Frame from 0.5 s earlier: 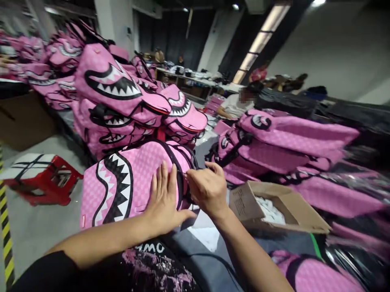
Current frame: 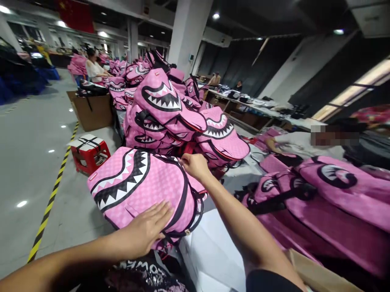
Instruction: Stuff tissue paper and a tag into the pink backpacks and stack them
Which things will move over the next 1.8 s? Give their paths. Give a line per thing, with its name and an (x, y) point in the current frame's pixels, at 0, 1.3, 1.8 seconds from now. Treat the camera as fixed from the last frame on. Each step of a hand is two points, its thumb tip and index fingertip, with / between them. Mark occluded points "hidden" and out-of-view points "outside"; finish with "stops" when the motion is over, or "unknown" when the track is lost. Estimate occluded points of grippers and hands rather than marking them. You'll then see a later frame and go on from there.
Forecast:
pink shark-mouth backpack with red lining: (146, 188) (156, 193) (163, 190)
left hand: (162, 236)/(179, 213) (158, 183)/(157, 176) (160, 173)/(156, 168)
right hand: (183, 161)/(184, 165) (182, 162)/(177, 161) (195, 182)/(190, 183)

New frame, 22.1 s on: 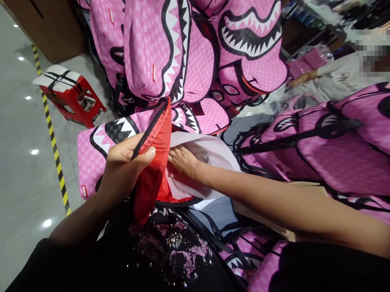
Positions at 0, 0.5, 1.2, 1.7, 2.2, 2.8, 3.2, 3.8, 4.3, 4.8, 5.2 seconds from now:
pink shark-mouth backpack with red lining: (146, 166) (144, 165) (182, 189) (174, 181) (171, 178) stops
white tissue paper sheet: (201, 166) (198, 164) (194, 162) (191, 167) (191, 164) (193, 170) (190, 173) (188, 168) (189, 169) (191, 168) (187, 167)
left hand: (161, 151)/(164, 139) (161, 148)/(162, 135) (185, 188)/(179, 172) (176, 198)/(176, 195) (175, 183)/(189, 172) (183, 181)/(187, 172) (183, 173)/(194, 170) (193, 163)/(193, 162) (182, 169)/(193, 161) (183, 168)/(193, 156) (188, 162)/(192, 156)

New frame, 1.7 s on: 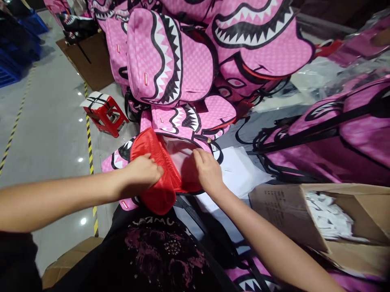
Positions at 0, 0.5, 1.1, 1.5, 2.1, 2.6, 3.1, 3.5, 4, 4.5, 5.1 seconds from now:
pink shark-mouth backpack with red lining: (161, 166) (167, 170) (171, 169) (169, 169) (170, 170) (170, 170) (170, 168) (170, 169) (169, 169) (167, 171) (165, 171)
white tissue paper sheet: (182, 156) (187, 157) (192, 165) (190, 168) (188, 164) (187, 163) (188, 162) (186, 161) (186, 161) (190, 167) hidden
left hand: (159, 179)/(161, 178) (170, 174)/(186, 166) (181, 174)/(187, 167) (182, 168)/(196, 167) (190, 156)/(192, 156) (181, 163)/(194, 157) (182, 162)/(193, 151) (186, 156)/(191, 151) (186, 153)/(191, 146) (205, 154)/(198, 148) (144, 148)/(140, 134)
right hand: (195, 163)/(189, 153) (201, 168)/(194, 162) (210, 162)/(210, 164) (211, 164)/(209, 160) (189, 173)/(199, 167) (200, 158)/(205, 150) (201, 158)/(204, 151) (191, 163)/(194, 155) (191, 167)/(195, 156) (190, 204)/(189, 180) (172, 204)/(174, 205)

